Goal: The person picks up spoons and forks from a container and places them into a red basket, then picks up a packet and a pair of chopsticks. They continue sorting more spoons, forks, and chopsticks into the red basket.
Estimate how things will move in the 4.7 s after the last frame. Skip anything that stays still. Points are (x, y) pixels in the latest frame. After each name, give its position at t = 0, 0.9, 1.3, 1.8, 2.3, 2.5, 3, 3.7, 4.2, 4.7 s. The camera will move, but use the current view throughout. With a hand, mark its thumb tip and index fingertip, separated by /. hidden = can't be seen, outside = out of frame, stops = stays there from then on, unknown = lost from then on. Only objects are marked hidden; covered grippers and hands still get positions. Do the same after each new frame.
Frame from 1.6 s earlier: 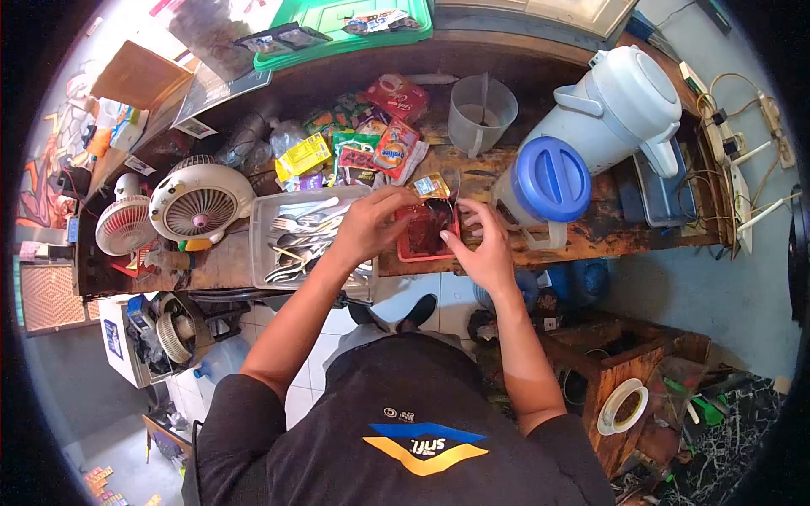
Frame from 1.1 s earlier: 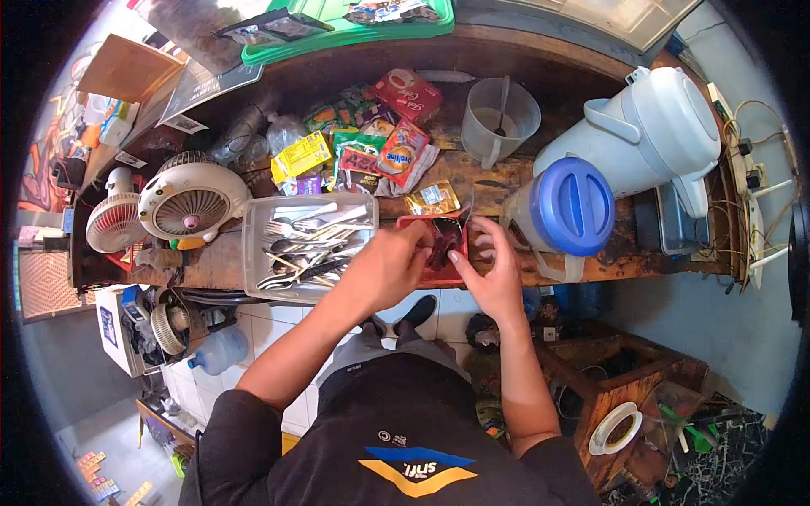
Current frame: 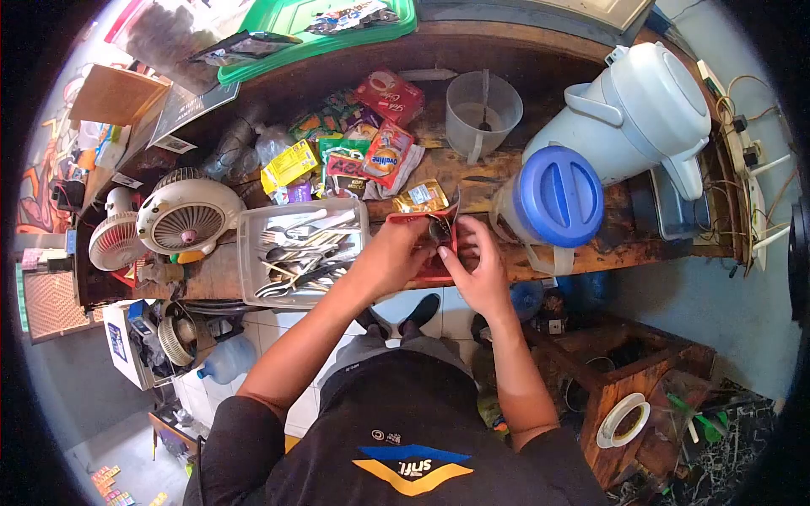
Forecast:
red plastic basket: (424, 247) (422, 252) (424, 249) (425, 251) (424, 254) (427, 254) (434, 259) stops
metal spoon: (438, 231) (434, 216) hidden hidden hidden hidden hidden hidden hidden hidden
metal fork: hidden hidden hidden hidden hidden hidden (431, 225) (425, 208) (443, 220) (447, 227)
left hand: (434, 248)/(432, 231) (401, 247)/(416, 211) (405, 234)/(415, 209) (408, 231)/(419, 218) (421, 236)/(434, 217) (428, 231)/(439, 214) (424, 243)/(417, 239) (431, 236)/(417, 232) (436, 240)/(436, 221) (427, 249)/(444, 230)
right hand: (441, 250)/(456, 219) (445, 253)/(459, 223) (445, 253)/(459, 220) (445, 256)/(459, 222) (440, 240)/(451, 213) (441, 230)/(451, 215) (443, 230)/(450, 214) (446, 241)/(462, 211) (456, 245)/(466, 221) (451, 240)/(458, 219)

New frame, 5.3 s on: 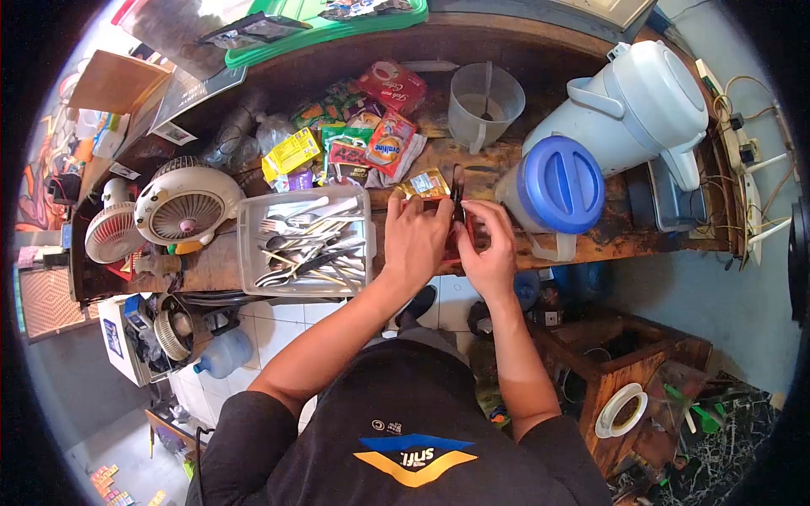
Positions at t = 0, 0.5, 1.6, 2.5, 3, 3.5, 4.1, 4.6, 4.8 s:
metal fork: (457, 213) (458, 214) (457, 213) (458, 212) (458, 211) (457, 210) (451, 211) (428, 222) (426, 226)
left hand: (443, 221)/(444, 207) (423, 208)/(421, 192) (418, 215)/(422, 206) (436, 213)/(442, 191) (401, 215)/(404, 195) (422, 246)/(402, 223) (422, 236)/(411, 220) (425, 233)/(416, 201) (428, 238)/(425, 204)
right hand: (460, 225)/(466, 205) (463, 228)/(468, 208) (464, 224)/(470, 203) (459, 218)/(463, 202) (459, 226)/(477, 198) (453, 219)/(467, 204) (462, 214)/(466, 205) (450, 224)/(446, 214) (446, 232)/(437, 220)

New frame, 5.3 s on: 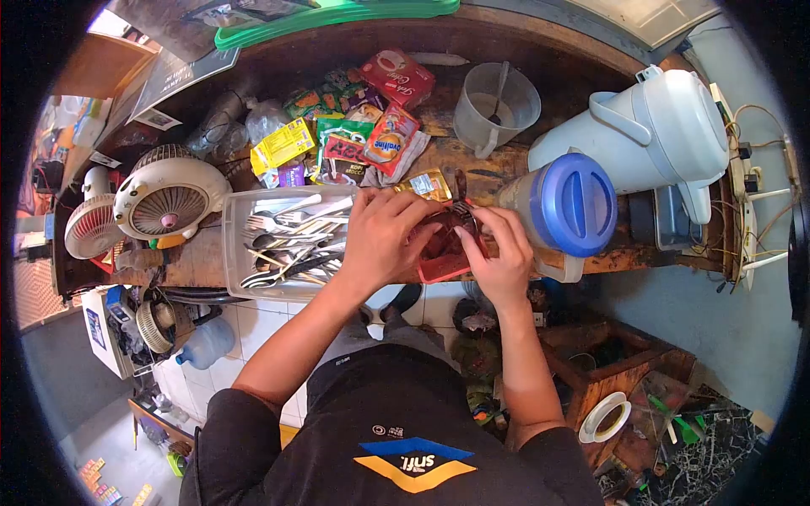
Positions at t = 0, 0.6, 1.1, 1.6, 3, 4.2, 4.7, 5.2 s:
metal fork: hidden hidden hidden (428, 214) (410, 258) (437, 207) (448, 202) (448, 206)
left hand: (435, 228)/(437, 208) (453, 223)/(446, 197) (440, 214)/(441, 202) (412, 228)/(419, 205) (416, 222)/(417, 205) (417, 232)/(421, 206) (427, 237)/(417, 215) (436, 230)/(437, 204)
right hand: (463, 231)/(474, 208) (467, 245)/(480, 222) (469, 243)/(481, 224) (468, 241)/(478, 216) (422, 273)/(424, 259) (456, 219)/(458, 208) (464, 212)/(474, 199) (467, 214)/(469, 205)

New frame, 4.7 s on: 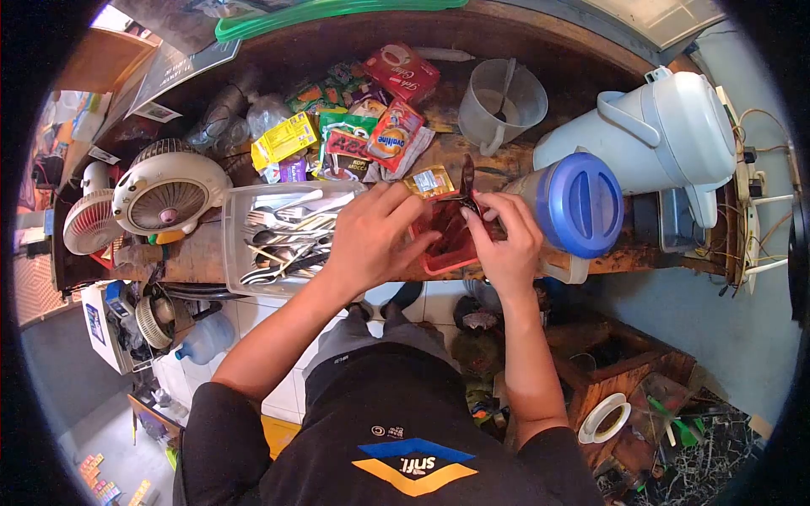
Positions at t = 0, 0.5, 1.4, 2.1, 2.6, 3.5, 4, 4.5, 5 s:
metal fork: (453, 200) (453, 203) (459, 208) (454, 216) (468, 216) hidden hidden hidden hidden
left hand: (431, 235)/(422, 213) (441, 228)/(442, 202) (447, 213)/(455, 197) (452, 227)/(455, 198) (418, 245)/(423, 203) (427, 247)/(434, 205) (422, 251)/(425, 207) (440, 212)/(450, 194) (436, 219)/(443, 207)
right hand: (469, 210)/(480, 197) (472, 212)/(474, 203) (476, 212)/(481, 197) (478, 228)/(478, 222) (474, 222)/(481, 208) (475, 225)/(474, 214) (470, 220)/(478, 203) (467, 217)/(476, 207) (464, 234)/(484, 209)

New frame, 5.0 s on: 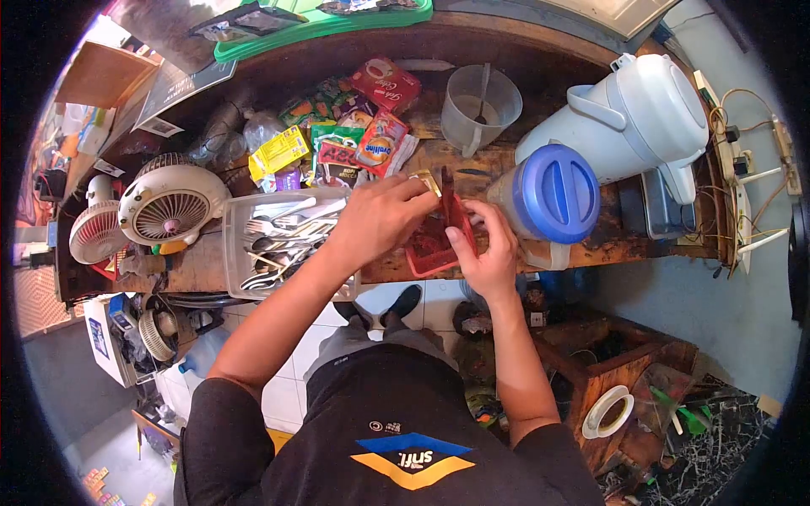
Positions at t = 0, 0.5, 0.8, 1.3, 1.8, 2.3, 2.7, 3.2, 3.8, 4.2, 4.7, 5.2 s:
metal fork: hidden hidden hidden (251, 228) (249, 234) (247, 240) (240, 259) (294, 280) (466, 243) (460, 238) (454, 223) hidden
left hand: (419, 217)/(424, 204) (424, 217)/(426, 190) (373, 238)/(369, 216) (215, 265)/(207, 256) (229, 254)/(225, 244) (246, 229)/(243, 213) (256, 224)/(257, 209) (218, 230)/(216, 222) (427, 227)/(432, 218) (434, 230)/(449, 222) (419, 224)/(442, 207) (380, 235)/(402, 220)
right hand: (447, 229)/(464, 204) (449, 230)/(465, 206) (446, 246)/(459, 230) (299, 275)/(296, 258) (261, 240)/(258, 231) (271, 240)/(264, 232) (281, 273)/(274, 265) (316, 276)/(308, 273) (472, 237)/(478, 229) (471, 242)/(472, 235) (464, 225)/(467, 208) (478, 239)/(484, 227)

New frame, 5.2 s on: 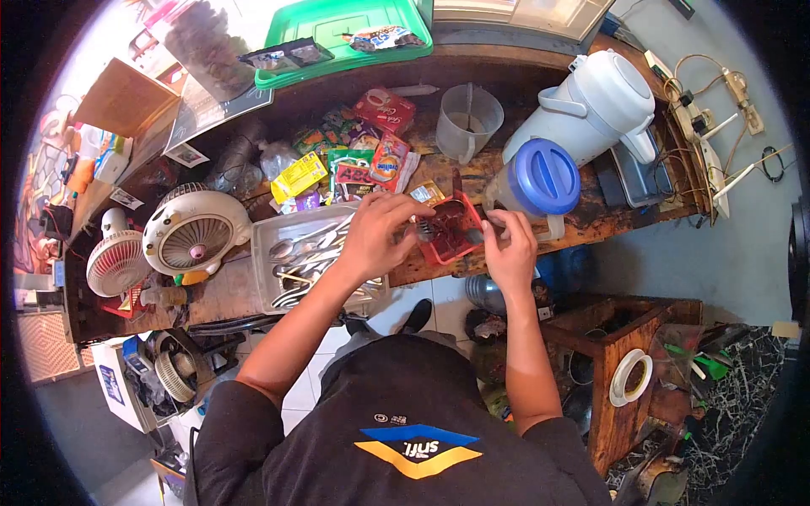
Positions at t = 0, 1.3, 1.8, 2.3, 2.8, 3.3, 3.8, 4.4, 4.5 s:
metal fork: hidden hidden hidden hidden hidden (288, 253) (275, 245) (232, 248) (226, 253)
left hand: (409, 230)/(427, 213) (239, 282)/(241, 270) (247, 282)/(249, 272) (274, 260)/(274, 253) (271, 254)/(269, 248) (274, 260)/(273, 254) (263, 253)/(256, 231) (236, 255)/(233, 253) (229, 259)/(226, 258)
right hand: (488, 225)/(491, 214) (281, 251)/(274, 236) (289, 248)/(288, 235) (332, 244)/(324, 226) (322, 249)/(318, 235) (313, 253)/(311, 244) (307, 252)/(309, 246) (286, 240)/(290, 231) (283, 243)/(284, 230)

